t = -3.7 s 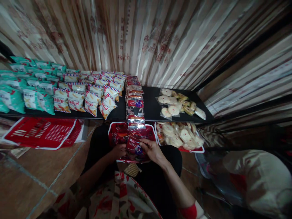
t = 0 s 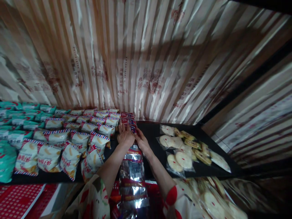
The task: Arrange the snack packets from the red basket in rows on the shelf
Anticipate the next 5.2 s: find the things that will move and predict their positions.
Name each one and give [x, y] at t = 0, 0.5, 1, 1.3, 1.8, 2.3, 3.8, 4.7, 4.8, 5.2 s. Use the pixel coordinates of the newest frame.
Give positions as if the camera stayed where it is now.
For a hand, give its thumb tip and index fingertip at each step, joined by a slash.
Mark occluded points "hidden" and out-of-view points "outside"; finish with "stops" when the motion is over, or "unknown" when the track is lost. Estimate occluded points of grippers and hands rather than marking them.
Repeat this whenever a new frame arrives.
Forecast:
red and silver foil snack packet: [130, 128] [130, 129] [131, 130] [131, 130] [129, 130] [129, 129] [125, 131] stops
left hand: [131, 133]/[128, 126] [131, 133]/[128, 126] [135, 133]/[127, 126] [134, 134]/[127, 126] [131, 133]/[125, 126] [132, 132]/[124, 124] [130, 139]/[130, 132] [129, 138]/[130, 130] [132, 138]/[130, 130] [133, 135]/[127, 129]
right hand: [134, 134]/[135, 128] [135, 134]/[136, 128] [142, 135]/[136, 131] [141, 135]/[135, 133] [137, 135]/[132, 133] [139, 134]/[134, 131] [120, 122]/[120, 119] unknown

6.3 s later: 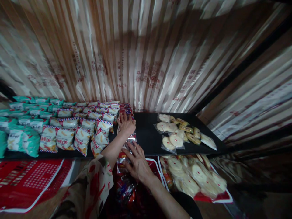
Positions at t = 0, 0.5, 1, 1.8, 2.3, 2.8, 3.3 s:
left hand: [134, 120]/[130, 116] [121, 154]/[117, 144] [121, 152]/[116, 143] [125, 147]/[119, 136] [125, 146]/[120, 136] [124, 147]/[121, 135] [124, 145]/[118, 135]
right hand: [127, 162]/[123, 150] [128, 162]/[124, 150] [129, 159]/[129, 146] [118, 124]/[120, 117] [119, 123]/[122, 117] stops

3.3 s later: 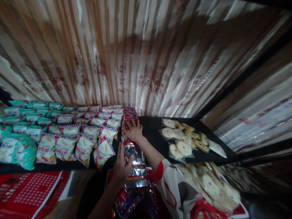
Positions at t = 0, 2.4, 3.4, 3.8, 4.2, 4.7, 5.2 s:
red and silver foil snack packet: hidden [132, 214] [162, 189] [154, 160] [136, 124] [130, 115] [130, 113]
left hand: [130, 155]/[122, 143] [129, 203]/[128, 193] [129, 151]/[122, 142] [132, 152]/[125, 141] stops
right hand: [123, 128]/[127, 122] [139, 212]/[128, 202] [169, 185]/[163, 179] [159, 156]/[155, 154] [140, 120]/[140, 121] [134, 112]/[136, 108] [137, 111]/[135, 109]

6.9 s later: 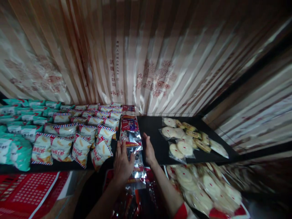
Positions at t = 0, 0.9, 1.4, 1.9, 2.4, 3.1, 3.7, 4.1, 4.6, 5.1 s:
red and silver foil snack packet: hidden hidden hidden hidden hidden hidden [129, 210] [132, 211] [136, 213] outside
left hand: [130, 154]/[123, 142] [127, 153]/[120, 142] [128, 153]/[120, 141] [129, 155]/[122, 142] [120, 186]/[122, 171] outside [129, 209]/[128, 213] unknown
right hand: [149, 136]/[144, 132] [141, 138]/[134, 136] [145, 138]/[139, 136] [148, 143]/[142, 140] [167, 176]/[159, 167] [136, 218]/[131, 215] [132, 206]/[128, 196] unknown

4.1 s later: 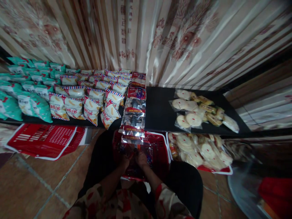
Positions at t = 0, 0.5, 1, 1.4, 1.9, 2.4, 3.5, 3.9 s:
red and silver foil snack packet: [135, 158] [139, 159] [151, 175] [157, 179] [165, 186] [152, 122] [139, 84] [139, 84]

